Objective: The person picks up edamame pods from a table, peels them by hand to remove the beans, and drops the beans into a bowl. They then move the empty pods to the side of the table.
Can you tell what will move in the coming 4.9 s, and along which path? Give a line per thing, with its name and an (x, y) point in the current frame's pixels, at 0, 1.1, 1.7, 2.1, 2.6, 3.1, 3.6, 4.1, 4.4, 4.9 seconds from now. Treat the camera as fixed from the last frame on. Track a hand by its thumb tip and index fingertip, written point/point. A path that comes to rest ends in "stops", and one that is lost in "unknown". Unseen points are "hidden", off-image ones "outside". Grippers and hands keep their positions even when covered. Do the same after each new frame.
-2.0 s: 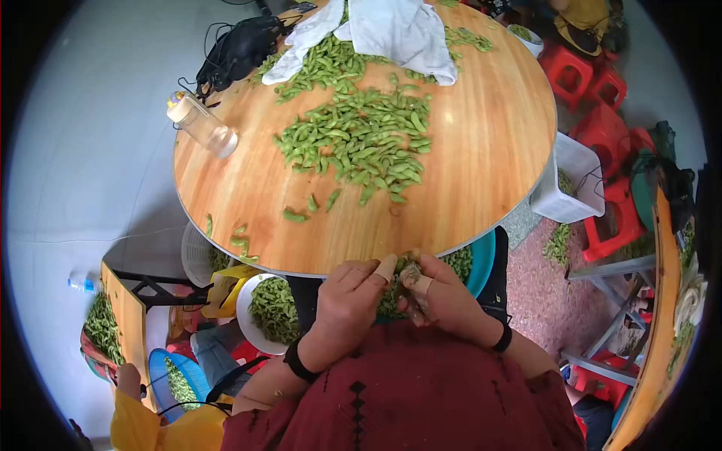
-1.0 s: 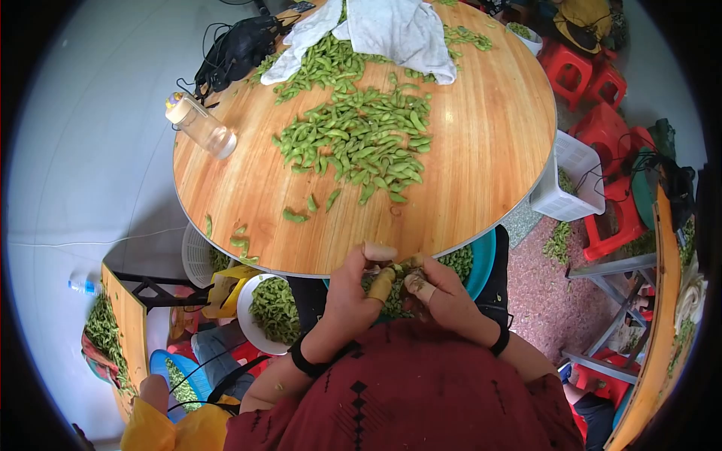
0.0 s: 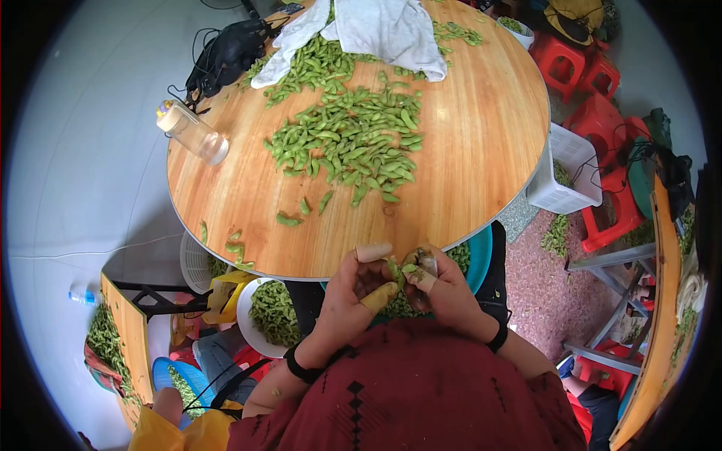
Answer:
green edamame pod: (397, 269) (401, 283) (397, 279) (391, 283) (392, 282) (384, 284) hidden hidden hidden hidden
curved green edamame pod: (287, 219) (287, 219) (287, 219) (287, 219) (287, 219) (287, 219) (285, 226) (245, 226) stops
short green edamame pod: (303, 206) (303, 206) (303, 206) (303, 206) (303, 206) (303, 206) (303, 206) (305, 213) (326, 231) (371, 269)
left hand: (394, 287)/(384, 247) (388, 291)/(383, 257) (376, 282)/(371, 260) (383, 284)/(373, 265) (382, 290)/(384, 279) (375, 284)/(365, 265) (282, 232)/(285, 213) (304, 218)/(305, 204) (335, 254)/(337, 244) (362, 276)/(366, 266)
right hand: (409, 272)/(406, 269) (405, 277)/(400, 274) (401, 280)/(397, 270) (398, 288)/(398, 278) (399, 291)/(394, 279) (394, 280)/(391, 276) (374, 301)/(370, 299) (386, 300)/(374, 293) (392, 286)/(383, 256) (390, 290)/(391, 276)

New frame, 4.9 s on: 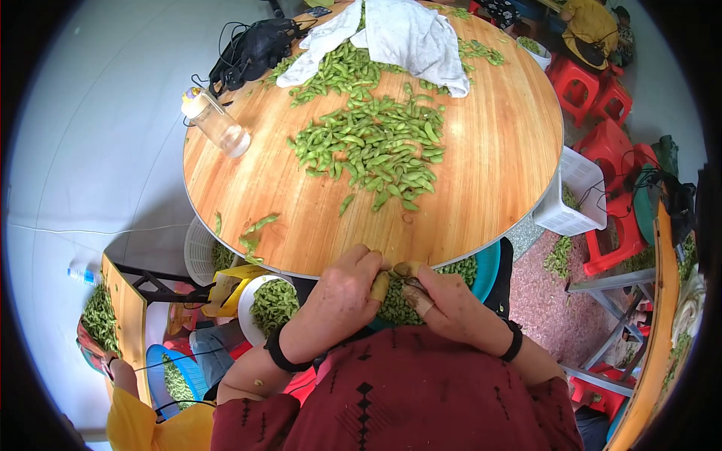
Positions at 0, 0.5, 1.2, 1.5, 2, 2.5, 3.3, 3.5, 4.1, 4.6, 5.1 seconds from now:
short green edamame pod: (390, 272) (401, 281) (409, 286) hidden hidden hidden hidden hidden hidden hidden hidden
slim green edamame pod: (346, 204) (346, 204) (346, 204) (346, 204) (346, 204) (374, 253) (409, 280) (408, 281) (407, 288) (407, 282) (411, 281)
left hand: (382, 277)/(386, 268) (388, 287)/(395, 276) (396, 290)/(402, 275) (301, 223)/(297, 216) (292, 223)/(293, 209) (376, 256)/(375, 244) (401, 288)/(414, 259) (395, 281)/(415, 263) (393, 289)/(411, 277) (397, 278)/(404, 266) (402, 292)/(410, 271)
right hand: (407, 293)/(409, 279) (417, 286)/(417, 279) (407, 293)/(401, 282) (410, 297)/(409, 290) (408, 302)/(414, 293) (417, 287)/(406, 274) (422, 285)/(405, 273) (420, 286)/(401, 272) (420, 290)/(404, 287) (415, 292)/(413, 288) (418, 282)/(427, 271)

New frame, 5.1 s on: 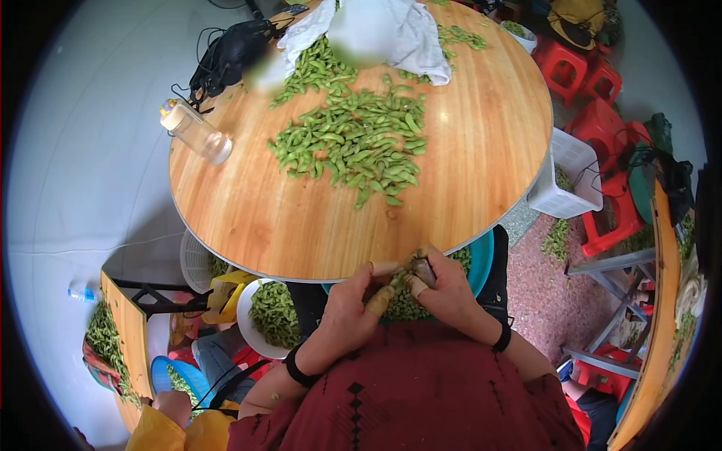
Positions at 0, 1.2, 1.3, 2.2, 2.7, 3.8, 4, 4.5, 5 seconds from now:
handful of edamame pods: (289, 158) (296, 188) (293, 208) stops
green edamame pod: hidden hidden hidden (379, 265) (382, 267) (386, 277) (390, 282) (394, 277) (390, 292)
left hand: (389, 292)/(396, 269) (293, 182)/(303, 165) (288, 192)/(300, 180) (366, 284)/(370, 263) (369, 280)/(380, 250) (375, 282)/(383, 281) (380, 287)/(384, 278) (383, 295)/(388, 284) (387, 302)/(386, 277)
right hand: (405, 280)/(415, 268) (412, 309)/(406, 298) (412, 309)/(403, 296) (386, 274)/(379, 264) (393, 282)/(384, 273) (395, 292)/(392, 288) (400, 286)/(406, 271) (417, 277)/(414, 270) (392, 296)/(394, 288)

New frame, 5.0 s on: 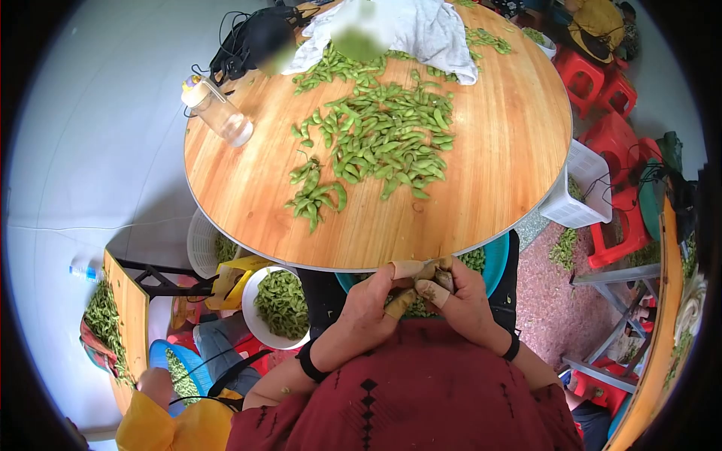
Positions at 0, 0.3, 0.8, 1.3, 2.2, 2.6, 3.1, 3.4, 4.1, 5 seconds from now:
green edamame pod: (415, 284) (419, 299) (306, 285) hidden hidden hidden hidden hidden hidden hidden
green edamame pod: hidden hidden hidden (329, 180) (417, 253) (418, 253) (420, 271) (421, 265) (430, 269) (419, 289)
left hand: (412, 294)/(413, 268) (414, 301)/(417, 275) (303, 277)/(302, 263) (328, 189)/(338, 167) (401, 270)/(412, 240) (401, 271)/(418, 236) (406, 281)/(419, 249) (409, 274)/(415, 254) (417, 283)/(426, 263) (413, 298)/(420, 285)
right hand: (417, 288)/(419, 280) (422, 288)/(418, 276) (428, 296)/(423, 290) (424, 295)/(421, 289) (424, 270)/(415, 259) (428, 271)/(416, 260) (430, 276)/(419, 271) (427, 272)/(418, 270) (435, 272)/(445, 258) (422, 295)/(417, 284)

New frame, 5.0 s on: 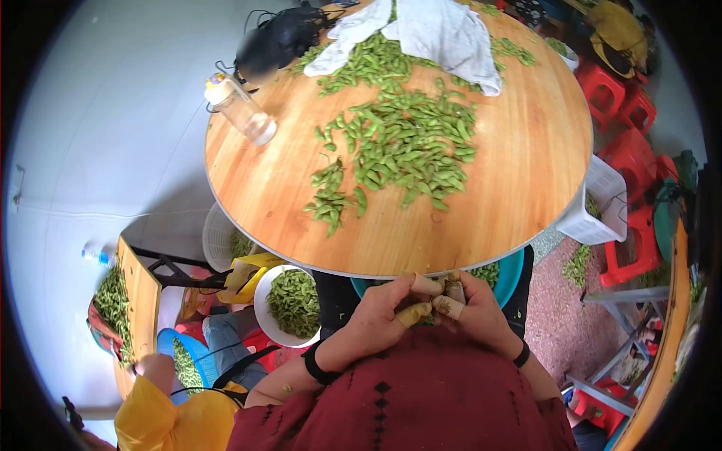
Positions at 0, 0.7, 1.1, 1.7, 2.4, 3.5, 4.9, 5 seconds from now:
green edamame pod: hidden (309, 175) (418, 265) (434, 276) (434, 281) (433, 285) hidden hidden
left hand: (426, 309)/(434, 296) (310, 180)/(308, 172) (403, 278)/(423, 248) (421, 287)/(436, 252) (427, 292)/(437, 276) (423, 290)/(430, 281) (325, 307)/(322, 299) (300, 290)/(296, 279)
right hand: (435, 306)/(430, 295) (430, 305)/(425, 291) (428, 284)/(414, 275) (443, 289)/(432, 275) (442, 290)/(446, 283) (444, 289)/(443, 279) (432, 305)/(433, 296) (429, 310)/(430, 302)

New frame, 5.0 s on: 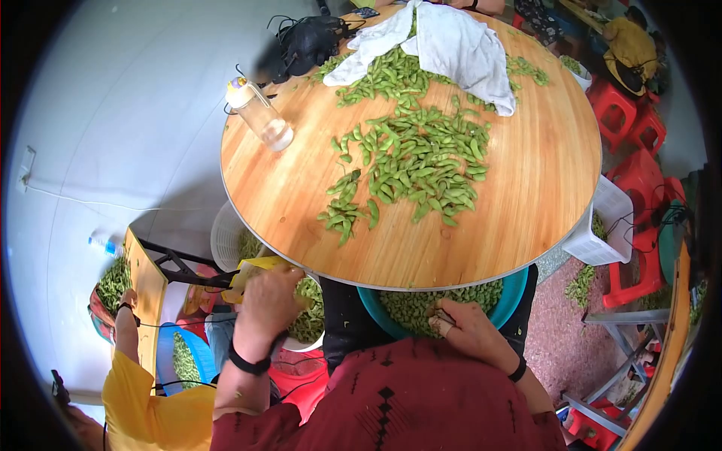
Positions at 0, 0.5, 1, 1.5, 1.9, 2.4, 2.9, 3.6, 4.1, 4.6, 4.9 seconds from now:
small dark pod piece: hidden hidden (289, 179) (280, 203) stops
green edamame pod: hidden hidden hidden (342, 175) (431, 280) (437, 280) (439, 280) (443, 287) (442, 293) (448, 300) (445, 293)
left hand: (308, 296)/(305, 285) (344, 168)/(352, 158) (286, 189)/(288, 175) (336, 180)/(339, 171) (418, 290)/(423, 273) (423, 291)/(439, 267) (425, 291)/(441, 266) (430, 295)/(448, 270) (429, 295)/(446, 276) (427, 305)/(449, 285) (432, 300)/(445, 281)
right hand: (433, 322)/(435, 315) (431, 328)/(430, 320) (423, 324)/(421, 317) (432, 311)/(426, 303) (441, 289)/(434, 278) (446, 296)/(441, 288) (449, 298)/(441, 286) (449, 298)/(441, 288) stops

